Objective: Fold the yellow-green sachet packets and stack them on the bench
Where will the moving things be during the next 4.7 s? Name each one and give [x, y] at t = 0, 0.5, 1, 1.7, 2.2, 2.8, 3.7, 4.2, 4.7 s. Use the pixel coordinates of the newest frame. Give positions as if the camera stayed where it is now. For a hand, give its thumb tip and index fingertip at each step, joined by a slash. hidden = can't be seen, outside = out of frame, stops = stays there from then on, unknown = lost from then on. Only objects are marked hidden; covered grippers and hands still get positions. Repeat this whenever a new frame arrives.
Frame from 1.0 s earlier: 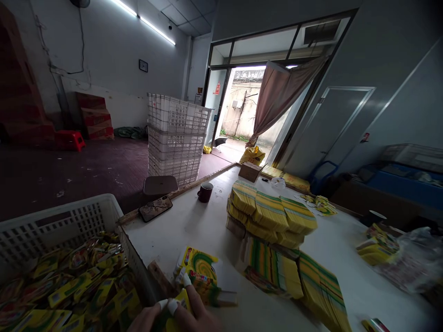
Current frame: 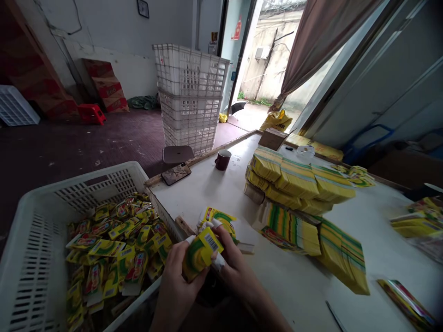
yellow-green packet box: [201, 254] [204, 261] [211, 259] [177, 244] hidden hidden hidden hidden hidden
yellow-green packet box: [221, 220] [221, 220] [221, 220] [221, 220] [219, 225] [167, 264] [198, 259] [208, 265] [198, 272]
left hand: [201, 261]/[189, 243] [207, 270]/[198, 249] [211, 268]/[202, 248] [186, 252]/[172, 242] [177, 244]/[161, 236] [154, 269]/[174, 250] [206, 274]/[195, 245] [212, 279]/[204, 248] unknown
right hand: [212, 253]/[212, 225] [210, 256]/[208, 233] [213, 247]/[213, 232] [219, 243]/[224, 221] [237, 237]/[234, 221] [180, 293]/[185, 264] [216, 259]/[222, 227] [209, 248]/[200, 237] [207, 270]/[195, 247]

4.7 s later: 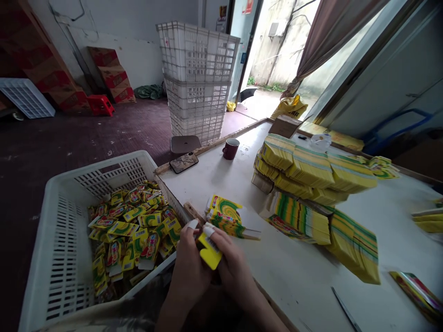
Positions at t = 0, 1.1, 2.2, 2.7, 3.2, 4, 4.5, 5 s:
yellow-green packet box: [208, 249] [200, 235] hidden hidden hidden hidden hidden hidden
yellow-green packet box: [226, 209] [226, 209] [184, 244] [177, 249] [197, 241] [213, 246] [218, 253] [208, 245]
right hand: [215, 250]/[204, 229] [217, 242]/[223, 212] [203, 262]/[206, 236] [194, 275]/[196, 239] [205, 250]/[203, 243] [226, 242]/[233, 213] [220, 240]/[210, 226] [219, 252]/[212, 225]

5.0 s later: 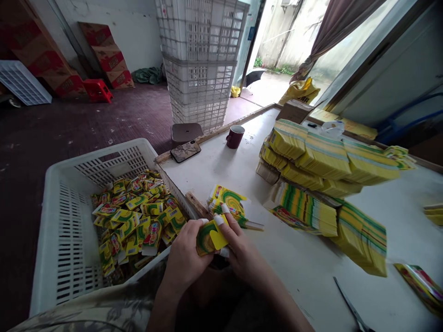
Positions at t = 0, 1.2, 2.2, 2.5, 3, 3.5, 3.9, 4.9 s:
yellow-green packet box: [230, 199] [230, 201] [194, 232] [201, 230] [205, 243] [216, 234] [221, 242] [216, 242]
left hand: [213, 245]/[208, 224] [188, 220]/[164, 205] [187, 231]/[194, 218] [189, 226]/[196, 227] [213, 261]/[189, 212] [224, 250]/[207, 221] [220, 253]/[217, 228] [218, 254]/[212, 228]
right hand: [222, 243]/[215, 216] [251, 219]/[244, 203] [202, 249]/[202, 232] [213, 237]/[207, 235] [218, 255]/[206, 254] [227, 230]/[221, 212] [221, 230]/[214, 223] [225, 256]/[217, 247]

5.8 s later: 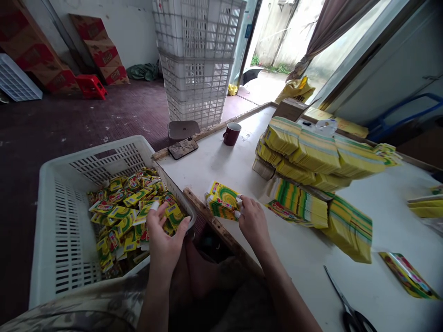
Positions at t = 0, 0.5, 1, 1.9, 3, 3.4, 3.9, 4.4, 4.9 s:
yellow-green packet box: [226, 196] [180, 230] [188, 229] [201, 218] [220, 238] [206, 230] [210, 235] [174, 206] hidden
left hand: [185, 218]/[160, 204] [163, 232]/[184, 212] [182, 232]/[185, 217] [175, 216]/[182, 211] [217, 250]/[217, 224] [203, 239]/[201, 219] [208, 246]/[205, 226] [189, 219]/[166, 205] [199, 221]/[187, 209]
right hand: [245, 213]/[238, 198] [201, 252]/[204, 218] [194, 249]/[202, 237] [216, 231]/[217, 232] [218, 231]/[214, 211] [221, 234]/[213, 212] [221, 243]/[215, 236] [232, 214]/[237, 198] [243, 214]/[237, 198]

